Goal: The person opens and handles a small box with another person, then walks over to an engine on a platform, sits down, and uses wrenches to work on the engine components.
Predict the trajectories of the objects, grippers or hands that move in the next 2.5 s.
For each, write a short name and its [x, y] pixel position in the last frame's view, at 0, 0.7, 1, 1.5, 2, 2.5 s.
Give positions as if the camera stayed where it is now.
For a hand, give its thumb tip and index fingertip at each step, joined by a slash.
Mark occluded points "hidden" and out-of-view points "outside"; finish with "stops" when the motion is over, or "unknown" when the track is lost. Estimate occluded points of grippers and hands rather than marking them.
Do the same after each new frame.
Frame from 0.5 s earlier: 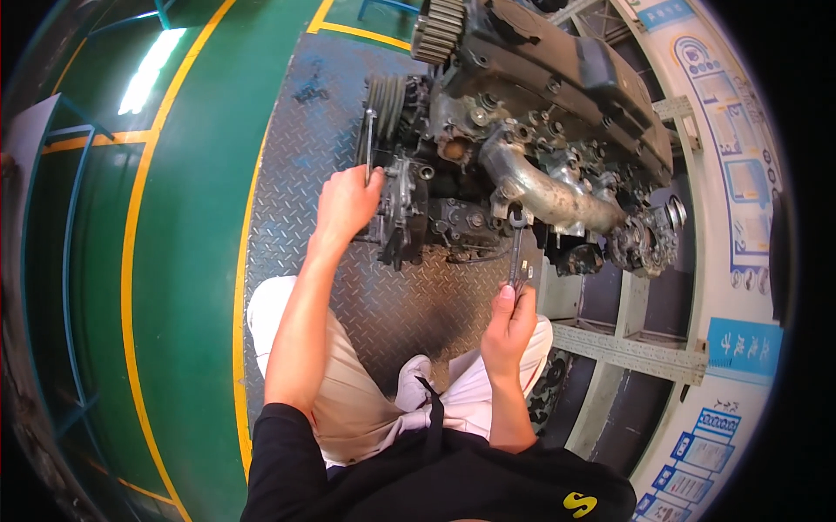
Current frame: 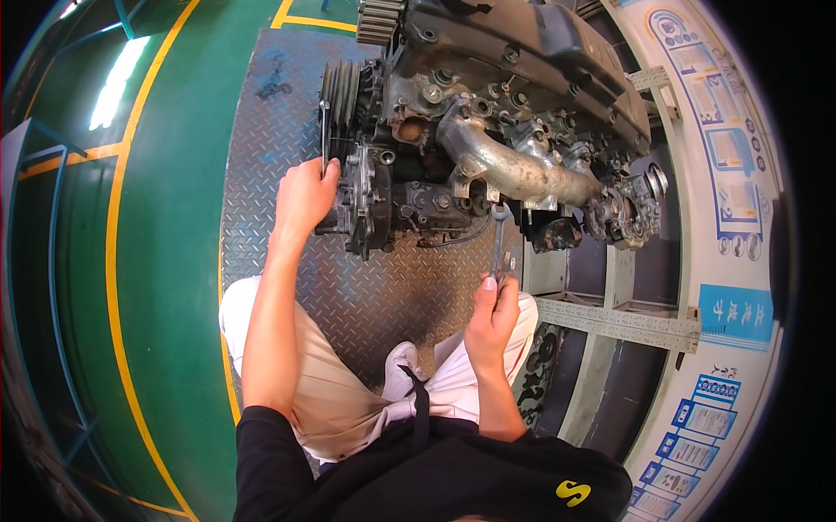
bunch of steel open-end wrenches: [498, 252] [515, 248] [508, 251] [506, 248] [508, 247] [498, 247]
right hand: [488, 282]/[483, 283] [508, 278]/[506, 275] [500, 280]/[500, 277] [497, 276]/[495, 274] [504, 277]/[506, 265] [486, 278]/[496, 258]

